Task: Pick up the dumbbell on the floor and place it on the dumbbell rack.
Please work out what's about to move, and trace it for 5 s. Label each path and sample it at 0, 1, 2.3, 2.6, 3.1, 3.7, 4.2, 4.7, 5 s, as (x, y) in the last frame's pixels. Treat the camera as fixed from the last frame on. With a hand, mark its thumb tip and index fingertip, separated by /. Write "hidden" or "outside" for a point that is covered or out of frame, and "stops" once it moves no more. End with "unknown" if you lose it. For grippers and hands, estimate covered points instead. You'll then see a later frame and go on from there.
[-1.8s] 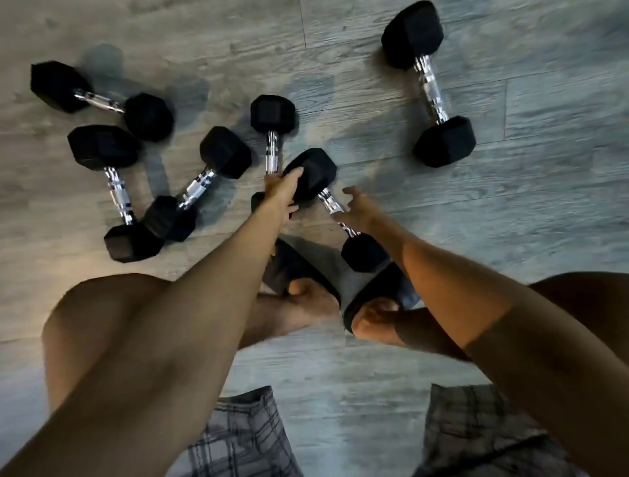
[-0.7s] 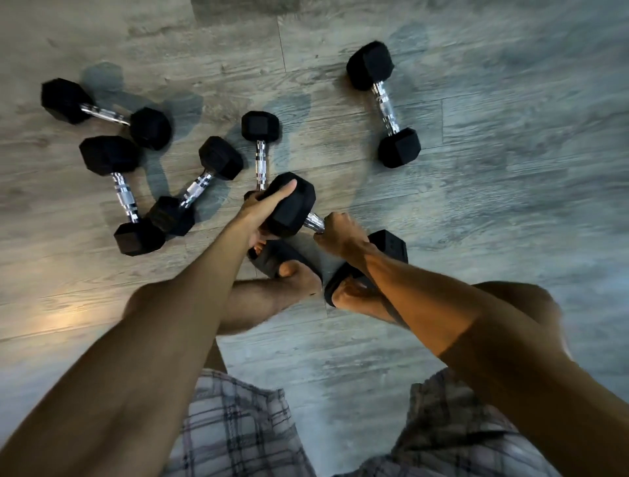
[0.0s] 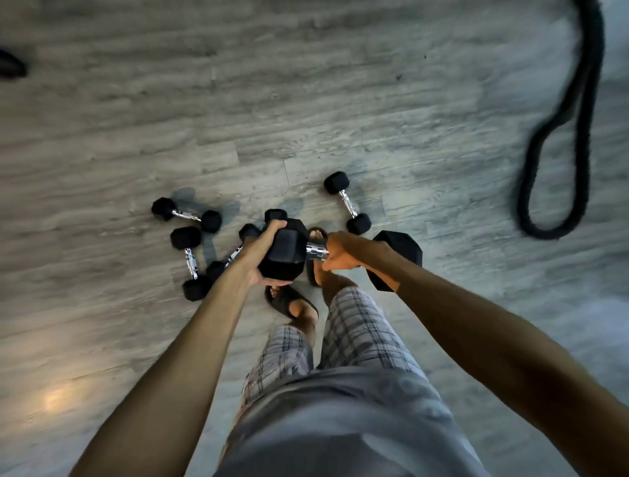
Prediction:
large black hex dumbbell: (337, 255) outside outside outside outside outside outside outside outside
left hand: (293, 221)/(289, 236) outside outside outside outside outside outside outside outside
right hand: (327, 266)/(332, 263) outside outside outside outside outside outside outside outside

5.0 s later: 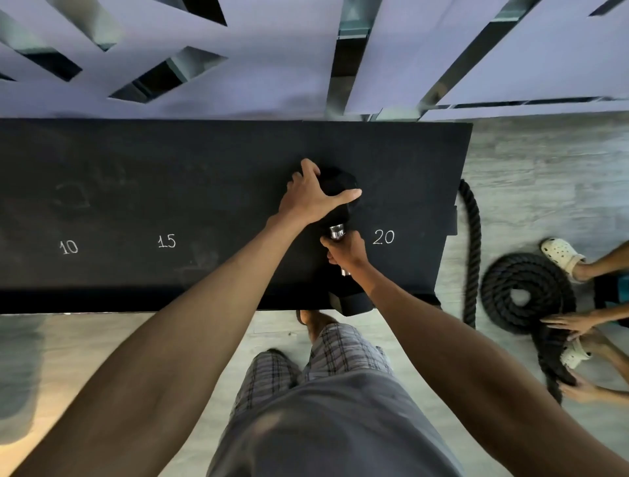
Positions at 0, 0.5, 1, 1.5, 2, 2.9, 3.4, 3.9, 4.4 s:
left hand: (357, 192)/(320, 176) (258, 291)/(248, 288) outside outside outside outside outside outside outside
right hand: (322, 241)/(327, 249) (315, 294)/(314, 280) outside/(222, 468) outside outside outside outside outside outside

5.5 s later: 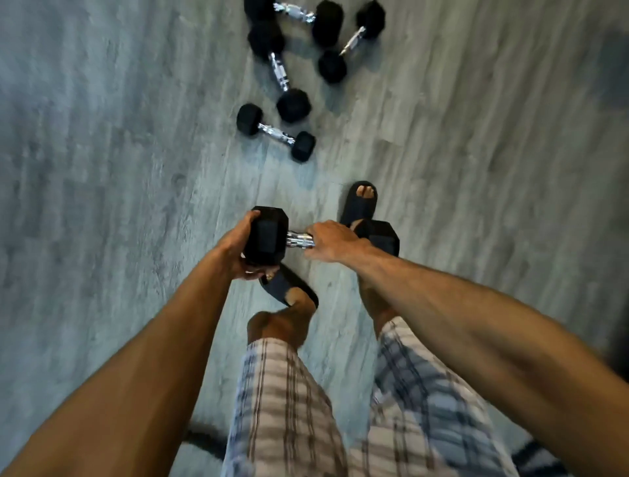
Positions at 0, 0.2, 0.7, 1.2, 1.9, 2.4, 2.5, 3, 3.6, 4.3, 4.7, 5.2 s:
medium black hex dumbbell: (318, 241) (355, 266) (511, 340) outside outside outside outside outside outside outside outside outside
left hand: (268, 215)/(269, 237) (310, 223)/(296, 247) (544, 275)/(489, 288) outside outside outside outside outside outside outside outside outside
right hand: (311, 257)/(314, 250) (342, 280)/(347, 273) (487, 342)/(493, 340) outside/(622, 371) outside outside outside outside outside outside outside outside

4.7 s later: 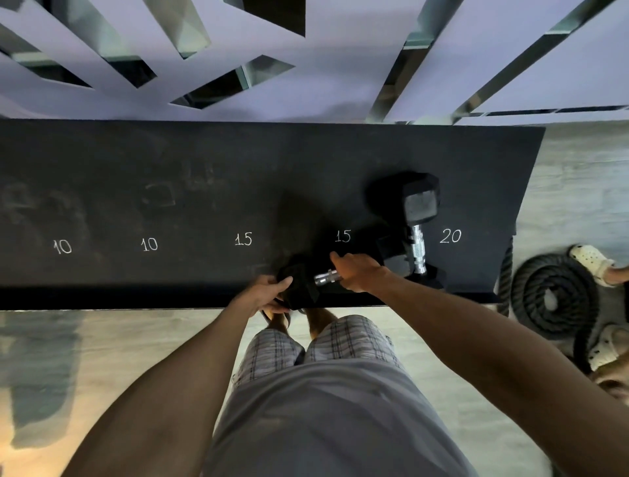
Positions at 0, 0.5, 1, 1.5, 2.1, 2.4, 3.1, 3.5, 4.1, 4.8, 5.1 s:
left hand: (292, 282)/(289, 289) (277, 296)/(271, 287) (276, 400)/(271, 389) outside outside outside outside outside outside outside outside
right hand: (347, 279)/(336, 259) (329, 302)/(331, 288) (301, 476)/(305, 467) outside outside outside outside outside outside outside outside

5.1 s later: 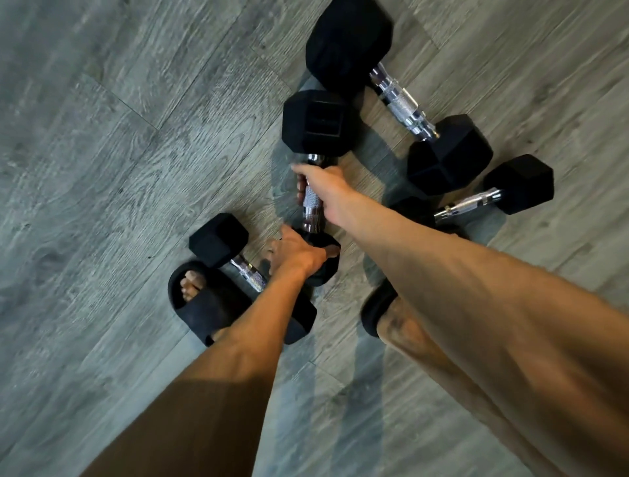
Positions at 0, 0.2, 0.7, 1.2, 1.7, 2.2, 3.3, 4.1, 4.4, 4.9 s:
medium black hex dumbbell: (313, 195) (315, 202) (516, 428) hidden hidden hidden outside outside outside outside
left hand: (341, 247)/(287, 229) (339, 264)/(288, 242) outside/(334, 418) unknown
right hand: (290, 173)/(294, 180) (296, 178)/(298, 184) (520, 307)/(582, 365) unknown

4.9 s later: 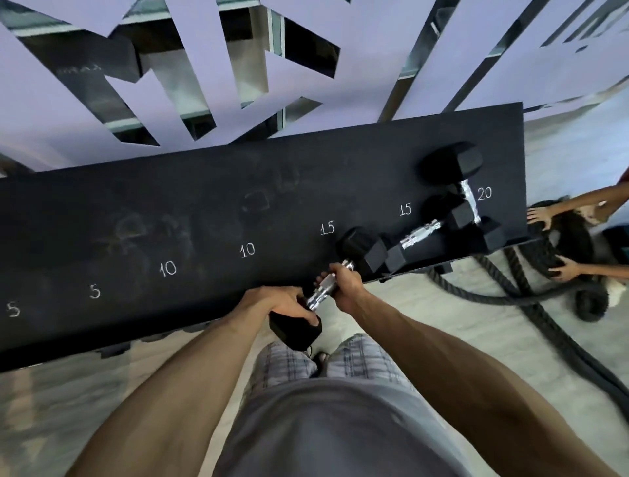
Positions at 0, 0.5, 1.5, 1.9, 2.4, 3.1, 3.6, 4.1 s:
medium black hex dumbbell: (329, 285) (331, 239) (340, 244) (340, 244) hidden hidden hidden hidden
left hand: (319, 321)/(304, 307) (322, 270)/(298, 246) (326, 266)/(324, 254) (350, 338)/(347, 333) outside outside outside outside
right hand: (328, 271)/(328, 272) (332, 225)/(331, 231) (353, 263)/(352, 272) (386, 396)/(385, 399) outside outside outside outside

